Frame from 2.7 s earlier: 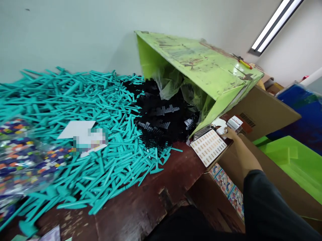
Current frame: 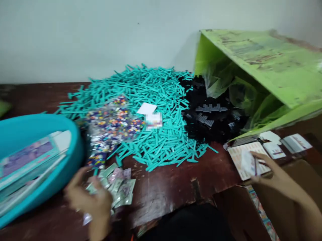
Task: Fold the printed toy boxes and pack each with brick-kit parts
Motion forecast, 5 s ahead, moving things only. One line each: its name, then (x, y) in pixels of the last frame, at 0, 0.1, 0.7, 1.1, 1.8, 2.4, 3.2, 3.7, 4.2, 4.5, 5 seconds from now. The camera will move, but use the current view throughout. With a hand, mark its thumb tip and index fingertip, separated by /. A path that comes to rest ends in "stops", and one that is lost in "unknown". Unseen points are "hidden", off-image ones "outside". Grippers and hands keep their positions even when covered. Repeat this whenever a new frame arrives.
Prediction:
stack of printed instruction leaflets: (250, 163) (217, 171) (155, 137) (152, 115) (149, 112) (152, 109) (155, 117) (153, 114) (157, 110) (155, 112) (158, 110)
left hand: (109, 169)/(102, 159) (139, 168)/(134, 156) (149, 133)/(150, 133) (148, 111)/(146, 112) (141, 106)/(145, 116) (143, 105)/(145, 111) (150, 109)/(148, 107) (147, 106)/(145, 111) (151, 108)/(149, 111) (147, 108)/(147, 115) (150, 107)/(148, 116)
right hand: (250, 174)/(250, 152) (221, 187)/(220, 159) (159, 132)/(160, 126) (157, 103)/(163, 108) (151, 105)/(155, 109) (154, 106)/(157, 111) (167, 103)/(165, 106) (157, 105)/(160, 109) (157, 104)/(160, 107) (153, 107)/(155, 108) (158, 105)/(161, 106)

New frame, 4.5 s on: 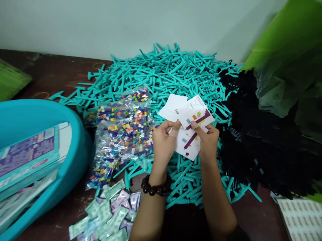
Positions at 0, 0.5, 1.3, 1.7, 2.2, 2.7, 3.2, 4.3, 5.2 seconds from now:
stack of printed instruction leaflets: (193, 128) (198, 127) (199, 123) (199, 123) (198, 124) (197, 123) stops
left hand: (183, 121)/(179, 129) (189, 122)/(181, 132) (189, 123)/(179, 133) (188, 127)/(183, 130) (183, 121)/(178, 130) (177, 119)/(174, 128) (179, 117)/(171, 132) (181, 120)/(177, 125) (180, 123)/(175, 127)
right hand: (191, 121)/(193, 120) (200, 119)/(202, 118) (200, 118)/(202, 117) (208, 117)/(210, 112) (204, 117)/(206, 114) (203, 118)/(204, 114) (202, 117)/(205, 114) (206, 118)/(212, 111) (207, 118)/(214, 109)

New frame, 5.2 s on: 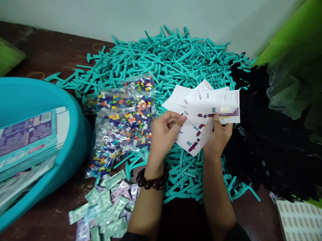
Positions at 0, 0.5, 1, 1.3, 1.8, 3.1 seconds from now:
stack of printed instruction leaflets: (204, 116) (207, 116) (199, 123) (192, 129) (193, 129) (168, 119)
left hand: (188, 117)/(182, 121) (193, 123)/(183, 119) (192, 120)/(182, 126) (194, 122)/(185, 125) (194, 121)/(185, 125) (156, 109)/(149, 106)
right hand: (217, 113)/(224, 105) (221, 114)/(230, 106) (214, 112)/(224, 107) (205, 115)/(219, 109) (211, 114)/(220, 111) (210, 120)/(208, 119)

